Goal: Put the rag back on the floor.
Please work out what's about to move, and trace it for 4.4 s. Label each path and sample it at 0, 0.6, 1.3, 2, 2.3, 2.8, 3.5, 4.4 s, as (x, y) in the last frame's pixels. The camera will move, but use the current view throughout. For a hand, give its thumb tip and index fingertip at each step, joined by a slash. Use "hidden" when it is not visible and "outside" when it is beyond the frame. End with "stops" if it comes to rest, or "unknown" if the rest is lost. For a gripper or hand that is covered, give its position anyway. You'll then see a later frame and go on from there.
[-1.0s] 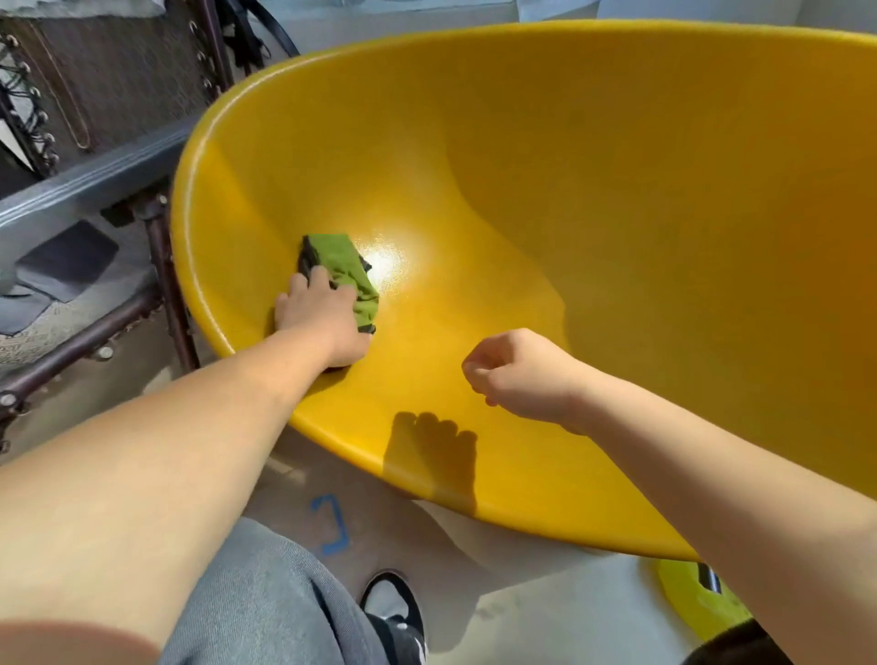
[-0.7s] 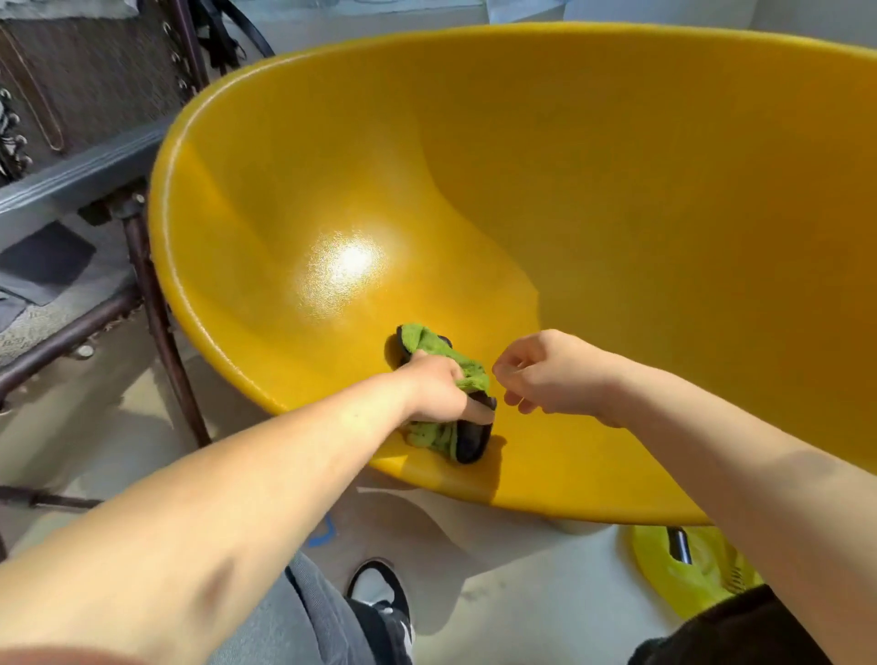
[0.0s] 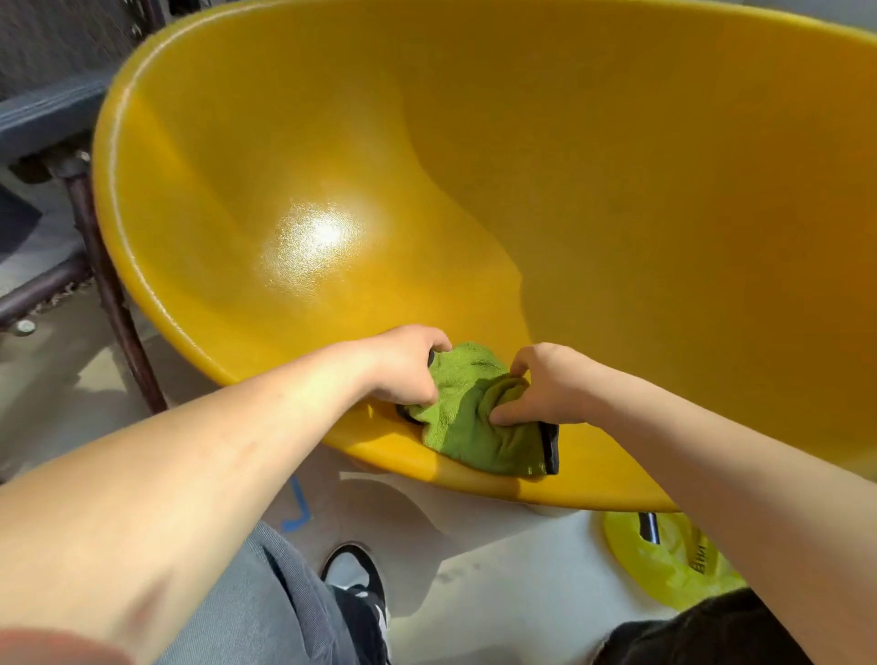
green rag with black trim: (477, 410) (455, 394) (495, 341) (502, 339) (492, 377) (488, 385) (470, 341) (402, 319)
left hand: (433, 397)/(448, 344) (437, 389)/(426, 381) (391, 197)/(385, 218) (408, 253)/(435, 261) (409, 345)/(427, 349) (438, 366)/(421, 320) (443, 308)/(411, 285) (370, 213)/(429, 282)
right hand: (492, 418)/(522, 380) (527, 381)/(531, 389) (580, 310)/(582, 296) (582, 274)/(579, 273) (571, 370)/(575, 367) (545, 365)/(561, 335) (497, 288)/(506, 297) (415, 271)/(388, 263)

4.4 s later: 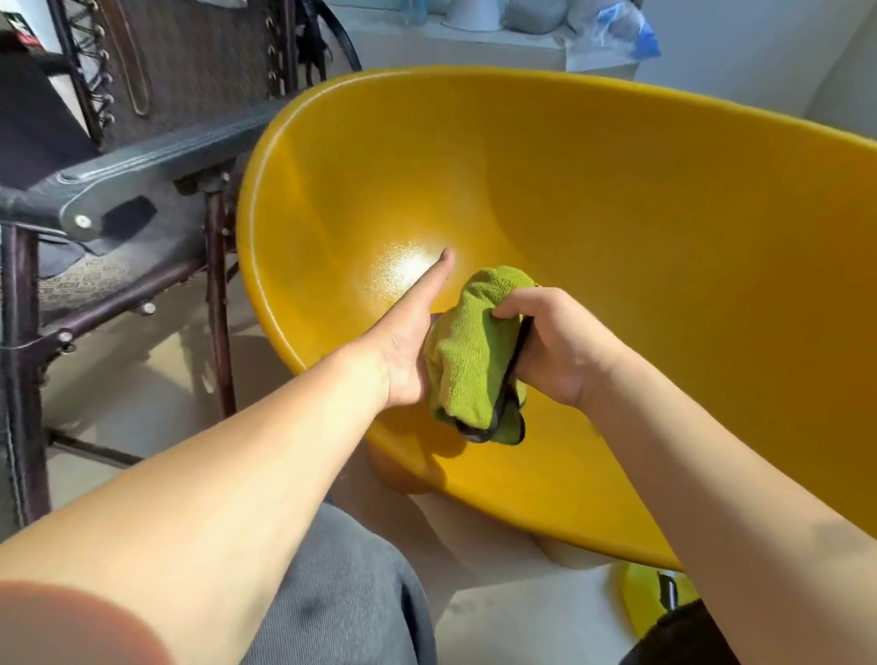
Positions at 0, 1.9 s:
green rag with black trim: (478, 354) (303, 514)
left hand: (470, 262)/(502, 324) (280, 506)/(278, 490)
right hand: (498, 314)/(473, 303) (307, 476)/(311, 480)

